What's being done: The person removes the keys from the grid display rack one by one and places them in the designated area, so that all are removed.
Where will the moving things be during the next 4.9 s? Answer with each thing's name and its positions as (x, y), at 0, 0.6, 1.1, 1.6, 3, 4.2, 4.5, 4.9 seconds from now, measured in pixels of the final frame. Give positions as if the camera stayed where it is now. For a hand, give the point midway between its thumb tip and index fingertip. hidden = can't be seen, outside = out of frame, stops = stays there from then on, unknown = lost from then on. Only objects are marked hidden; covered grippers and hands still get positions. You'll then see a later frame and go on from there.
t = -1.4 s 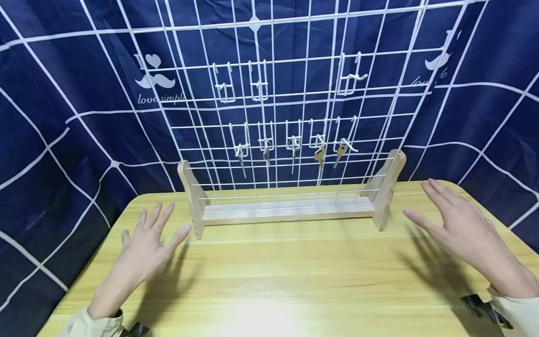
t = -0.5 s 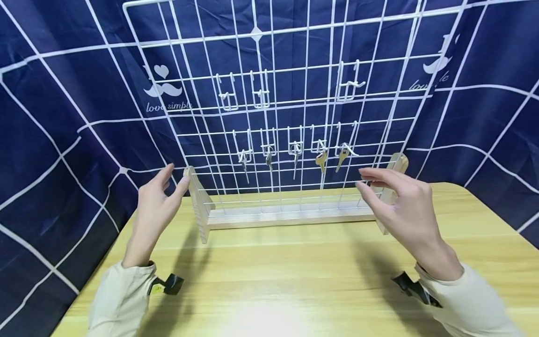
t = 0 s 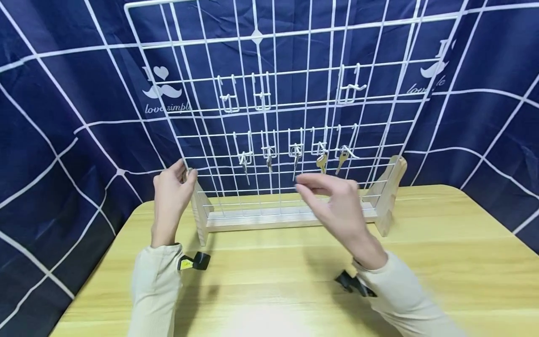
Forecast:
small silver key: (245, 166) (245, 166) (238, 171) (236, 172) (260, 211) (258, 236) stops
left hand: (194, 164) (195, 164) (197, 168) (198, 173) stops
right hand: (304, 185) (255, 177) (243, 177) (244, 178) (266, 210) (268, 234) (269, 240) (267, 240)

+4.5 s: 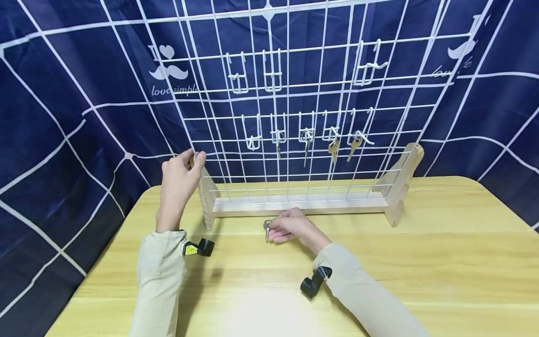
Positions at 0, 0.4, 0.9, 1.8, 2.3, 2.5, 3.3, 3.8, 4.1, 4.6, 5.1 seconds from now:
small silver key: (278, 151) (278, 151) (278, 151) (278, 151) (278, 151) (278, 151) (277, 146) (282, 149) (283, 155) (288, 170) (292, 183)
right hand: (276, 229) (274, 228) (274, 228) (275, 229) (275, 197) (283, 174) (289, 144) (295, 143) (298, 148) (303, 165) (304, 178)

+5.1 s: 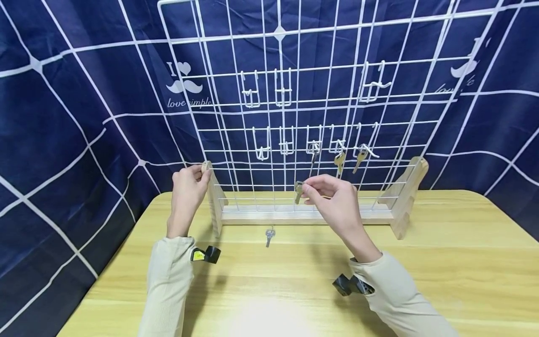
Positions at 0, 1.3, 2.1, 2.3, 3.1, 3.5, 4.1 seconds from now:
small silver key: (299, 192) (302, 207) (299, 215) (298, 216) (297, 224) (294, 233) (286, 238)
right hand: (311, 187) (313, 203) (312, 210) (311, 212) (310, 221) (306, 228) (294, 235)

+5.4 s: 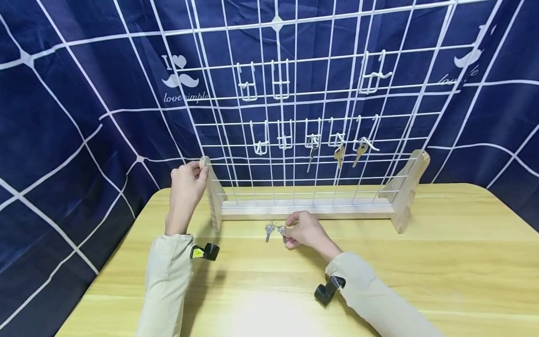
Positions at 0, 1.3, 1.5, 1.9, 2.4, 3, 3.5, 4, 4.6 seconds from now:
small silver key: (312, 154) (312, 153) (309, 152) (310, 156) (313, 159) (315, 162) (321, 170) (303, 209) (312, 225)
right hand: (291, 231) (318, 150) (319, 151) (324, 154) (327, 157) (329, 160) (335, 169) (316, 207) (325, 223)

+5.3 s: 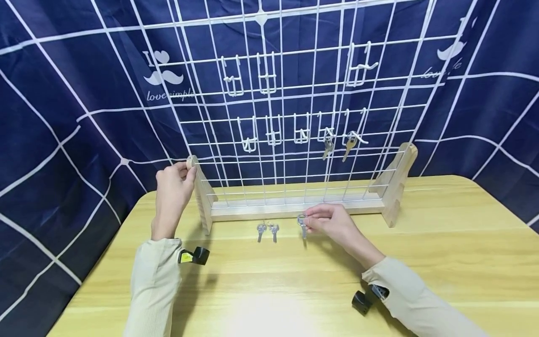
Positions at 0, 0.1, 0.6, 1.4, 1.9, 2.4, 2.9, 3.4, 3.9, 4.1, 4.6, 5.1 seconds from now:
small silver key: (302, 226) (302, 224) (299, 224) (293, 231) (289, 231) stops
right hand: (313, 219) (313, 219) (310, 220) (302, 224) (299, 226) (295, 226) (297, 227) (297, 226) (307, 215) (317, 196) (343, 160) (338, 148)

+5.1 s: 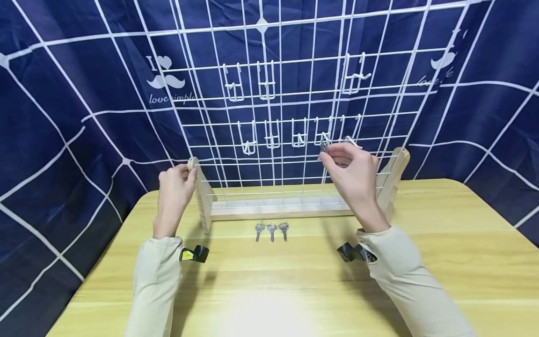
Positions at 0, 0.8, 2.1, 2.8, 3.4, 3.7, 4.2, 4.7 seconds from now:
small silver key: (324, 148) (323, 159) (314, 182) (311, 191) (313, 197) (311, 203) (305, 221) (304, 226)
right hand: (334, 151) (338, 155) (330, 183) (324, 180) (324, 189) (322, 195) (315, 215) (314, 219)

